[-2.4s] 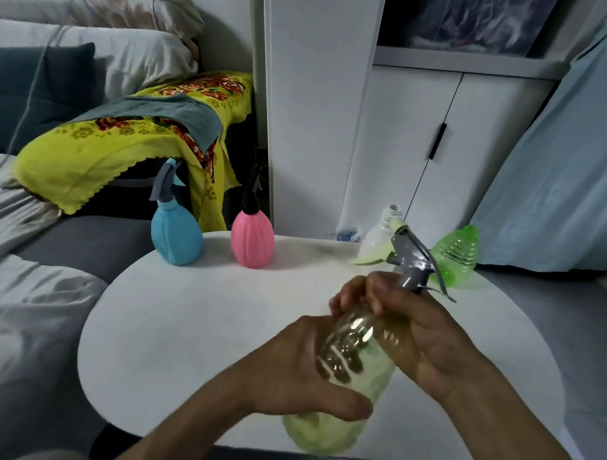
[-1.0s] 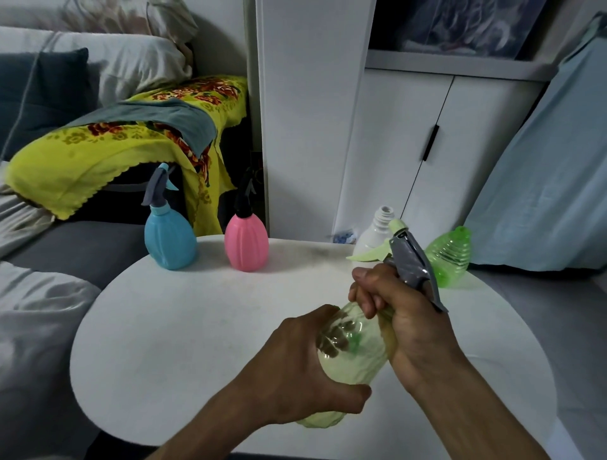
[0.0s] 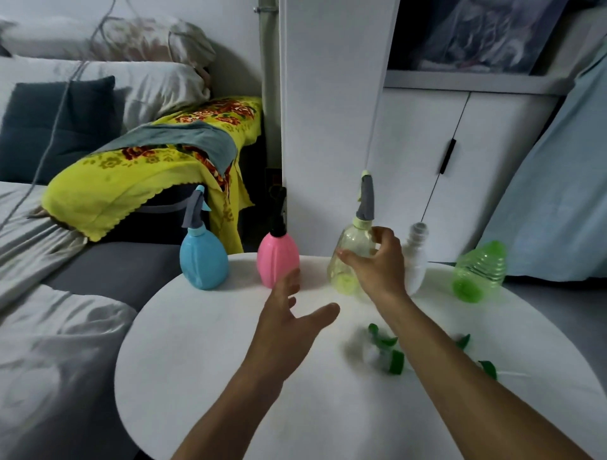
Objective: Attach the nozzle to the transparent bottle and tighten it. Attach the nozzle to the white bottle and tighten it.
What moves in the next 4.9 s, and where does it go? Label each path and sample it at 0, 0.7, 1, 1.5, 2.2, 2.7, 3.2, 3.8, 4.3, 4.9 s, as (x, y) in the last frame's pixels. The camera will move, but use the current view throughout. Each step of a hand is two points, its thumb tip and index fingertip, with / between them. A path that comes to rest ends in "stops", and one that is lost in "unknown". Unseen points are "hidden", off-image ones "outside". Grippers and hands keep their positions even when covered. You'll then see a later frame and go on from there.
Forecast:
white bottle: (414, 260) (414, 260) (414, 260) (418, 262) (361, 305) (351, 305) (341, 309) (352, 309) (338, 313) (340, 322)
clear and green spray nozzle: (381, 351) (381, 351) (381, 351) (381, 351) (381, 351) (381, 333) (537, 224) (419, 262) (405, 286) (424, 313)
left hand: (337, 302)/(302, 261) (343, 287)/(317, 258) (350, 300)/(327, 268) (350, 309)/(331, 274) (380, 337)/(348, 281) (348, 332)/(336, 278) (339, 345)/(326, 292) (345, 339)/(338, 285) (325, 343)/(326, 289) (330, 351)/(341, 293)
right hand: (337, 249)/(366, 232) (340, 280)/(370, 250) (409, 260)/(443, 247) (418, 244)/(425, 240) (404, 343)/(391, 311) (386, 334)/(395, 321) (527, 227)/(513, 217) (404, 280)/(402, 272) (392, 292)/(398, 269) (393, 331)/(397, 305)

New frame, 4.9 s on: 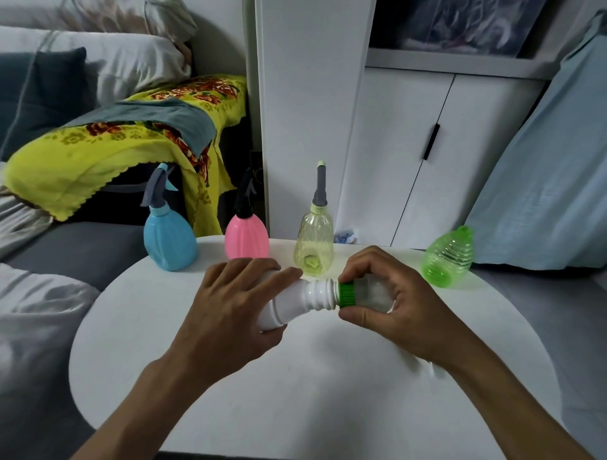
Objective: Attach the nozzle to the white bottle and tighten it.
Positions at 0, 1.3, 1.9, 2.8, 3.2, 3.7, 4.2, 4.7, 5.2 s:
white bottle: (286, 303) (292, 302) (292, 301) (292, 301) (305, 304) (317, 361) (332, 392) (344, 341) (340, 351)
clear and green spray nozzle: (368, 293) (379, 310) (380, 311) (378, 312) (369, 257) (375, 248) (400, 262) (404, 249) (400, 250)
left hand: (282, 331)/(293, 274) (277, 328)/(294, 276) (278, 325)/(295, 275) (280, 325)/(297, 273) (323, 347)/(322, 278) (340, 378)/(348, 311) (334, 395)/(368, 364) (367, 393)/(353, 311) (362, 396)/(352, 333)
right hand: (339, 311)/(343, 285) (342, 304)/(346, 275) (348, 304)/(346, 275) (347, 302)/(348, 281) (386, 262)/(342, 235) (362, 280)/(335, 254) (361, 288)/(359, 301) (355, 265)/(370, 276) (352, 278)/(370, 292)

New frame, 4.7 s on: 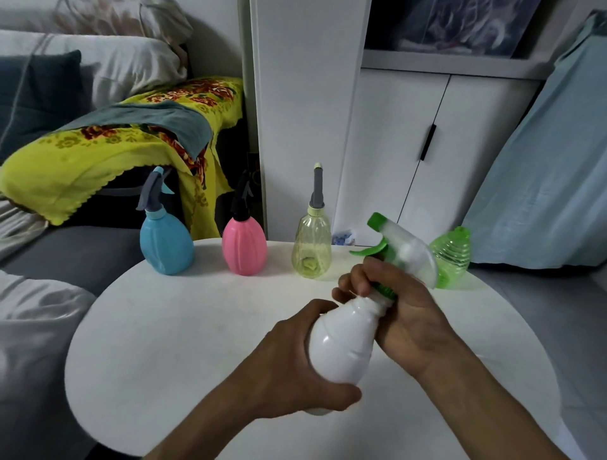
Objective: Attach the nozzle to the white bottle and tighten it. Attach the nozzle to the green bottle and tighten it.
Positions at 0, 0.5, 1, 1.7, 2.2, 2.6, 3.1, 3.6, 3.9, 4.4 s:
white bottle: (341, 346) (338, 356) (336, 345) (339, 347) (347, 344) (326, 311) (379, 256) stops
clear and green spray nozzle: (400, 252) (396, 254) (391, 255) (388, 251) (394, 248) (347, 220) (405, 196) (394, 195) stops
green ribbed bottle: (451, 256) (451, 256) (451, 256) (451, 256) (451, 256) (451, 256) (451, 256) (451, 256) (451, 256) (462, 253)
left hand: (365, 397)/(350, 315) (360, 400)/(349, 336) (361, 387)/(342, 330) (365, 390)/(341, 331) (372, 388)/(344, 325) (351, 335)/(329, 282) (319, 303)/(307, 280) (316, 307)/(307, 285) (318, 304)/(308, 284) (312, 317)/(308, 294)
right hand: (352, 269)/(366, 279) (348, 281)/(367, 295) (348, 266)/(352, 250) (349, 263)/(358, 247) (353, 260)/(358, 245) (315, 289)/(319, 263) (372, 239)/(387, 232) (363, 244)/(391, 224) (436, 239)/(458, 227) (452, 243)/(475, 234)

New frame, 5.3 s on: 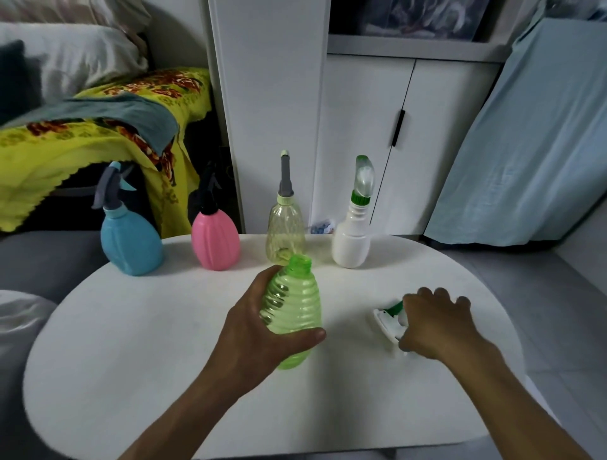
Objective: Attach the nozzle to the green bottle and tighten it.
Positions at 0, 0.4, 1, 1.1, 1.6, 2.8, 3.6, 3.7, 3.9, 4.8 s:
green ribbed bottle: (292, 308) (285, 293) (289, 301) (288, 301) (284, 299) (275, 314) (272, 309) stops
white and green spray nozzle: (392, 323) (386, 276) (440, 214) (423, 221) (417, 219) (329, 307) (333, 311) (333, 305) (334, 310) (338, 307)
left hand: (328, 339)/(293, 270) (313, 330)/(286, 265) (303, 332)/(290, 271) (302, 331)/(288, 272) (299, 328)/(282, 272) (276, 347)/(286, 278) (270, 340)/(284, 275) (269, 337)/(283, 275) (269, 338)/(285, 276) (271, 341)/(286, 278)
right hand: (404, 337)/(403, 315) (388, 289)/(394, 288) (454, 228)/(429, 217) (440, 236)/(412, 225) (425, 244)/(403, 230) (317, 318)/(314, 292) (308, 314)/(317, 270) (305, 318)/(315, 270) (310, 309)/(316, 267) (311, 309)/(319, 270)

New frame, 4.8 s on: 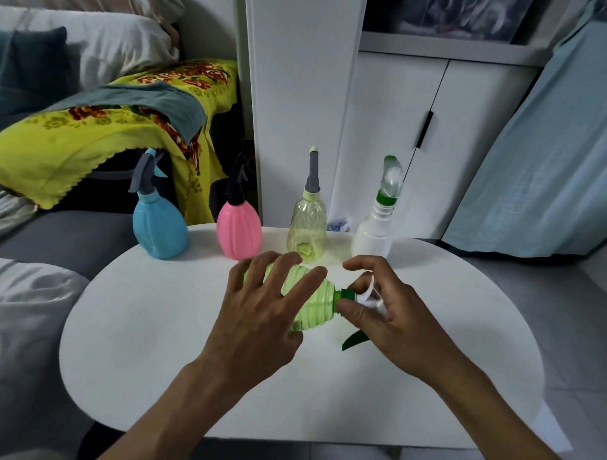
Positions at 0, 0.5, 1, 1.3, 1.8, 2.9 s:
green ribbed bottle: (305, 299) (328, 323) (341, 343) (343, 326) (352, 323) (442, 246)
white and green spray nozzle: (368, 304) (397, 263) (383, 227) (404, 221) (404, 221) (460, 201)
left hand: (292, 332)/(311, 272) (351, 348)/(340, 288) (345, 318)/(365, 307) (351, 331)/(360, 298) (356, 327)/(362, 305) (329, 282)/(329, 279)
right hand: (336, 304)/(346, 267) (411, 242)/(371, 251) (388, 257)/(361, 253) (402, 246)/(371, 236) (398, 243)/(375, 240) (422, 240)/(458, 227)

